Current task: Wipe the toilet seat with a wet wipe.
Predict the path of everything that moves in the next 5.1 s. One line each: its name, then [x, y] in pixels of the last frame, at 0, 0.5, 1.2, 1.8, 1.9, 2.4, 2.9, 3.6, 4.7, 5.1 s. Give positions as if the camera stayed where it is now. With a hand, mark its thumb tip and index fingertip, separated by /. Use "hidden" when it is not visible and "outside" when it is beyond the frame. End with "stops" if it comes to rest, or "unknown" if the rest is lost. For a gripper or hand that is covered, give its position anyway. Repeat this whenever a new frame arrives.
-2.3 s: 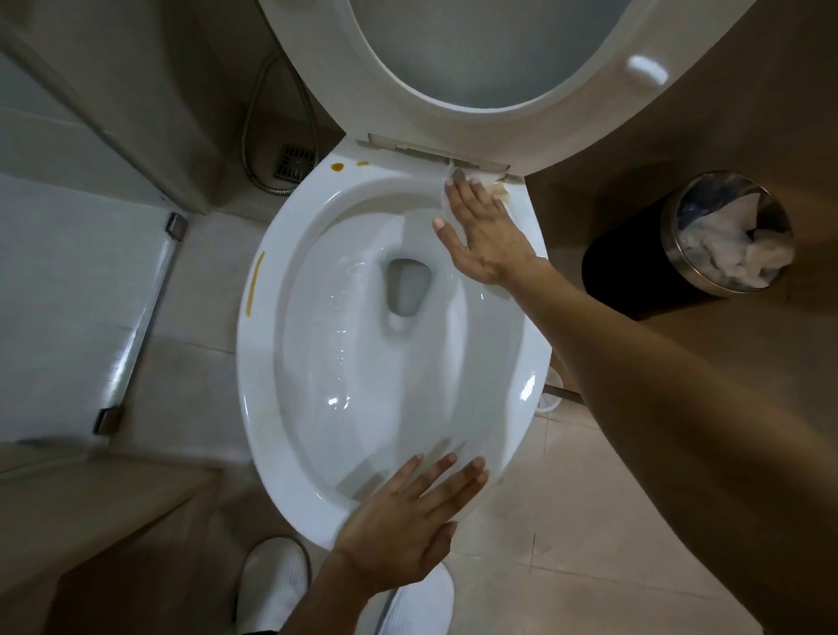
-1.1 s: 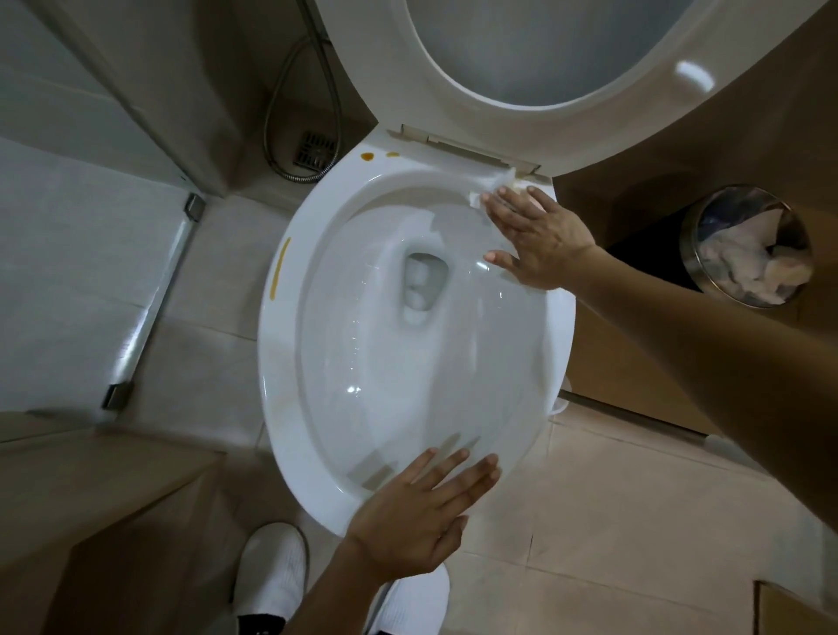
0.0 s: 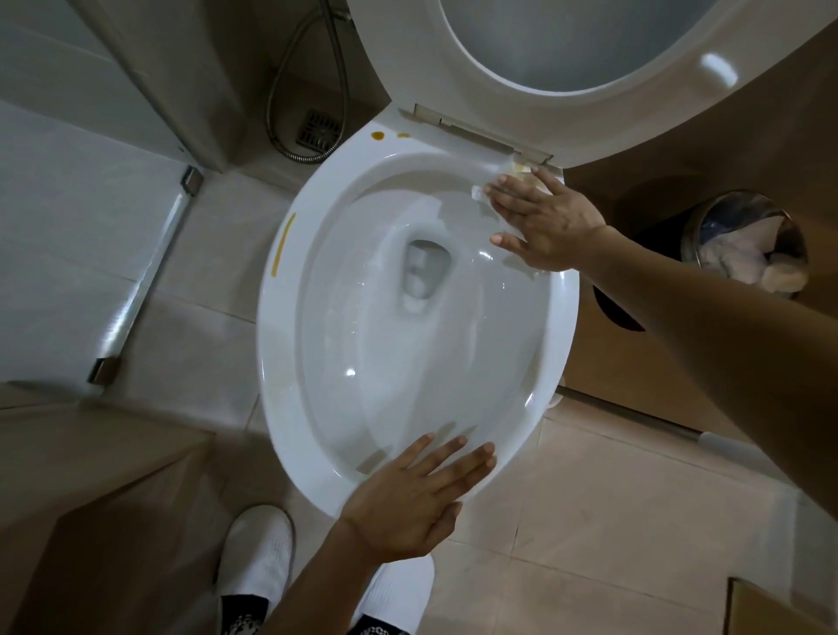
white wet wipe with yellow stains: [508, 185] [551, 263] [550, 269] [538, 348] [546, 332] [540, 366] [552, 302] [485, 438] [458, 473] [530, 379]
left hand: [456, 503]/[486, 453] [456, 503]/[485, 454] [456, 503]/[485, 453] [456, 504]/[485, 454] [457, 504]/[485, 453] [455, 504]/[484, 453] [454, 499]/[485, 454] [350, 481]/[352, 421] stops
right hand: [495, 234]/[488, 188] [538, 314]/[532, 295] [536, 317]/[535, 300] [520, 402]/[511, 378] [530, 379]/[522, 361] [540, 396]/[519, 344] [550, 340]/[546, 288] [467, 480]/[482, 420] [448, 514]/[450, 447] [498, 410]/[508, 390]

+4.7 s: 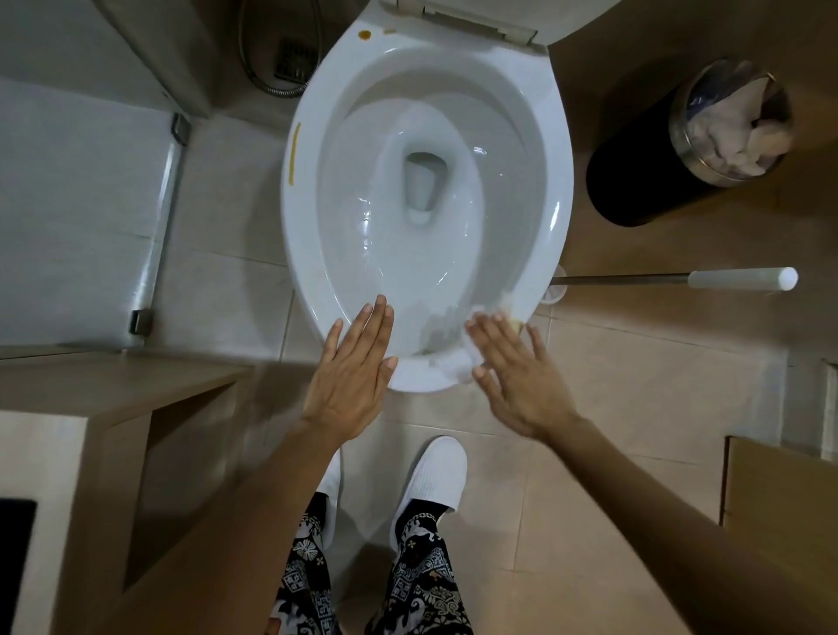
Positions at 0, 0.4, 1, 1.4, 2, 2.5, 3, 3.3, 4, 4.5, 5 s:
white wet wipe with yellow stains: [482, 335] [535, 251] [504, 299] [479, 328] [407, 366] [480, 339] [368, 360] [376, 347] [348, 319] [326, 300] [307, 227]
left hand: [388, 353]/[383, 306] [388, 352]/[383, 308] [388, 350]/[383, 309] [389, 351]/[384, 309] [362, 351]/[362, 308] [361, 353]/[359, 308] [321, 358]/[321, 312] [334, 356]/[331, 307] [352, 335]/[336, 290] [341, 326]/[316, 283] [325, 255]/[296, 213]
right hand: [477, 364]/[471, 319] [510, 279]/[517, 270] [474, 327]/[482, 320] [455, 350]/[453, 341] [389, 404]/[398, 348] [464, 375]/[475, 324] [350, 397]/[361, 344] [380, 353]/[403, 303] [462, 297]/[503, 276] stops

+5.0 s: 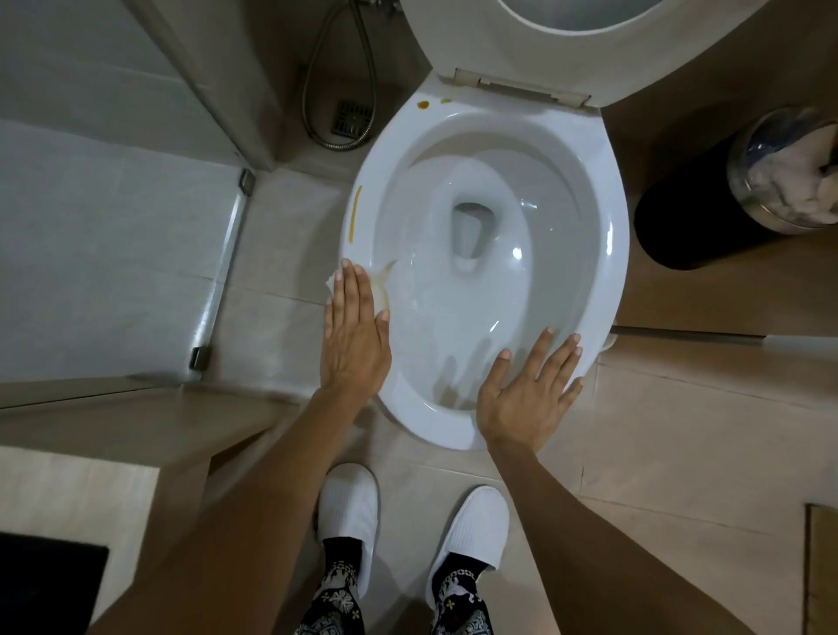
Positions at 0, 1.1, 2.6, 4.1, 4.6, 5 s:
white wet wipe with yellow stains: [363, 283] [360, 250] [375, 177] [373, 222] [374, 209] [369, 159]
left hand: [379, 310]/[353, 269] [376, 298]/[360, 257] [377, 218]/[369, 174] [370, 234]/[359, 191] [373, 221]/[345, 179] [346, 163]/[338, 120]
right hand: [510, 354]/[556, 332] [519, 358]/[578, 349] stops

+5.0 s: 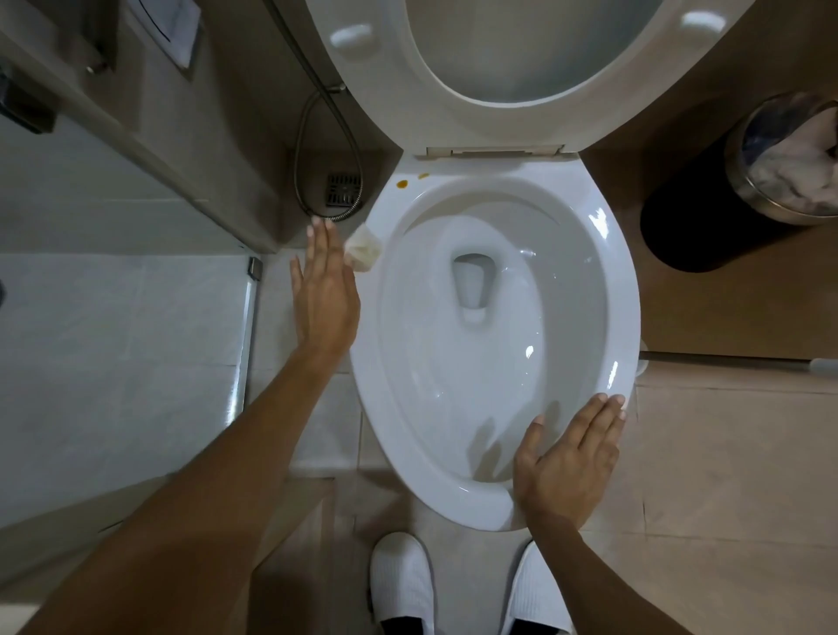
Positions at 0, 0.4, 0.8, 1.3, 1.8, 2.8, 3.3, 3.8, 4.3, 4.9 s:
white wet wipe with yellow stains: [359, 250] [376, 270] [382, 253] [387, 244] [406, 177] [456, 170] [483, 168] [398, 191] [389, 220] [393, 243]
left hand: [338, 260]/[323, 222] [365, 292]/[374, 248] [396, 277]/[379, 231] [399, 274]/[377, 230] [436, 210]/[422, 168] [457, 216]/[463, 167] [485, 214]/[497, 173] [412, 248]/[429, 215] [404, 276]/[413, 251] [405, 290]/[410, 254]
right hand: [545, 422]/[606, 402] [544, 420]/[604, 401] [542, 421]/[603, 402] [584, 299]/[619, 254] [577, 298]/[612, 254] stops

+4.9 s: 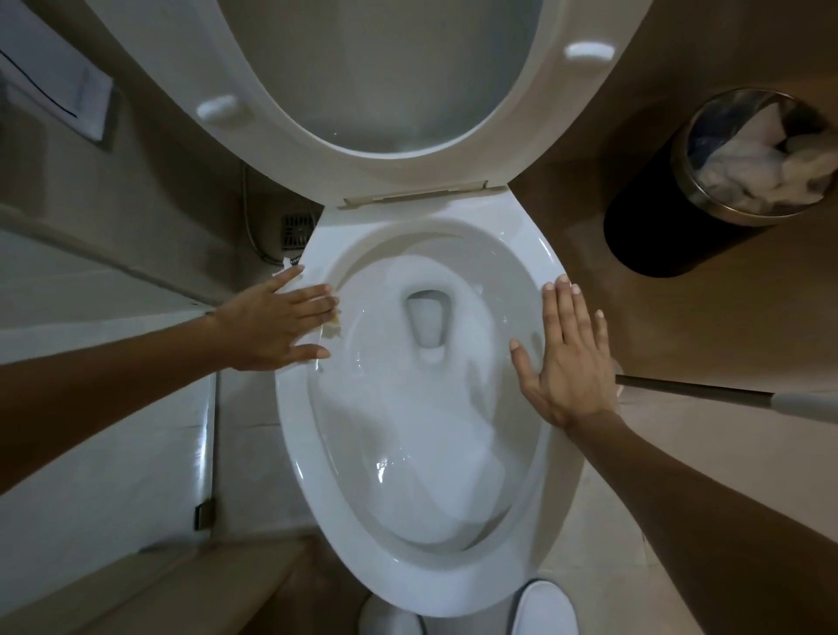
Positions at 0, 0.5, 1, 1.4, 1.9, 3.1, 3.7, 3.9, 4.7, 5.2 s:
white wet wipe with yellow stains: [317, 304] [309, 341] [306, 360] [305, 349] [339, 488] [431, 560] [451, 560] [383, 547] [318, 293] [302, 399]
left hand: [327, 358]/[345, 309] [322, 387]/[336, 345] [331, 410]/[326, 366] [336, 396]/[338, 342] [371, 524]/[344, 499] [472, 596]/[456, 533] [494, 610]/[472, 537] [424, 611]/[414, 519] [346, 340]/[355, 287] [327, 436]/[321, 380]
right hand: [520, 340]/[553, 287] [519, 340]/[554, 286] [519, 341]/[556, 287] [516, 340]/[554, 285] [515, 342]/[556, 286] [513, 340]/[554, 284] [514, 340]/[556, 285] [514, 340]/[555, 284] [515, 341]/[555, 286] [530, 370]/[558, 322]

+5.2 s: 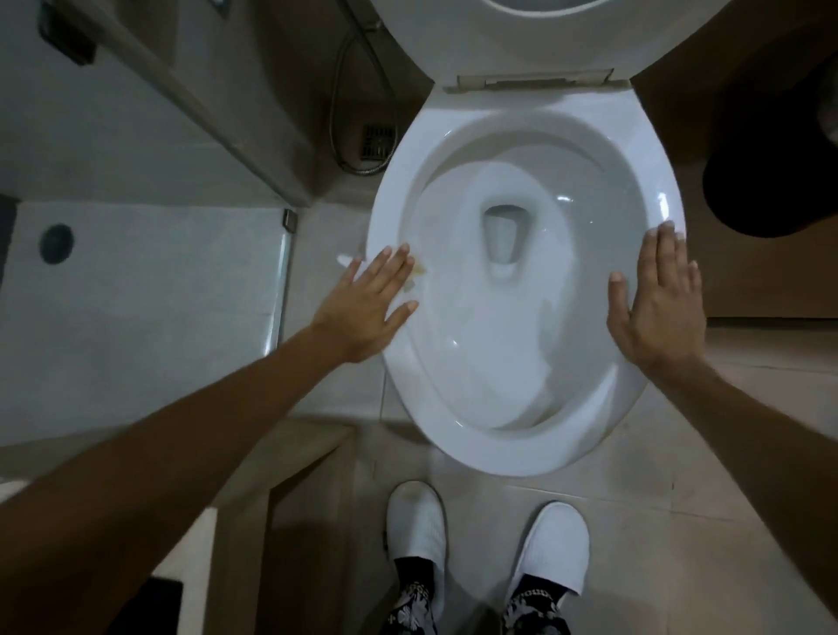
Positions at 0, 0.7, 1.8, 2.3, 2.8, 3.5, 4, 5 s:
white wet wipe with yellow stains: [390, 268] [418, 398] [392, 222] [429, 136] [416, 148] [403, 207] [378, 232] outside
left hand: [411, 303]/[407, 258] [424, 438]/[423, 386] [387, 257]/[393, 213] [424, 175]/[429, 130] [407, 192]/[413, 148] [398, 230]/[380, 186] [354, 238]/[346, 196] outside
right hand: [617, 274]/[655, 233] [486, 418]/[503, 366] [405, 415]/[397, 365] stops

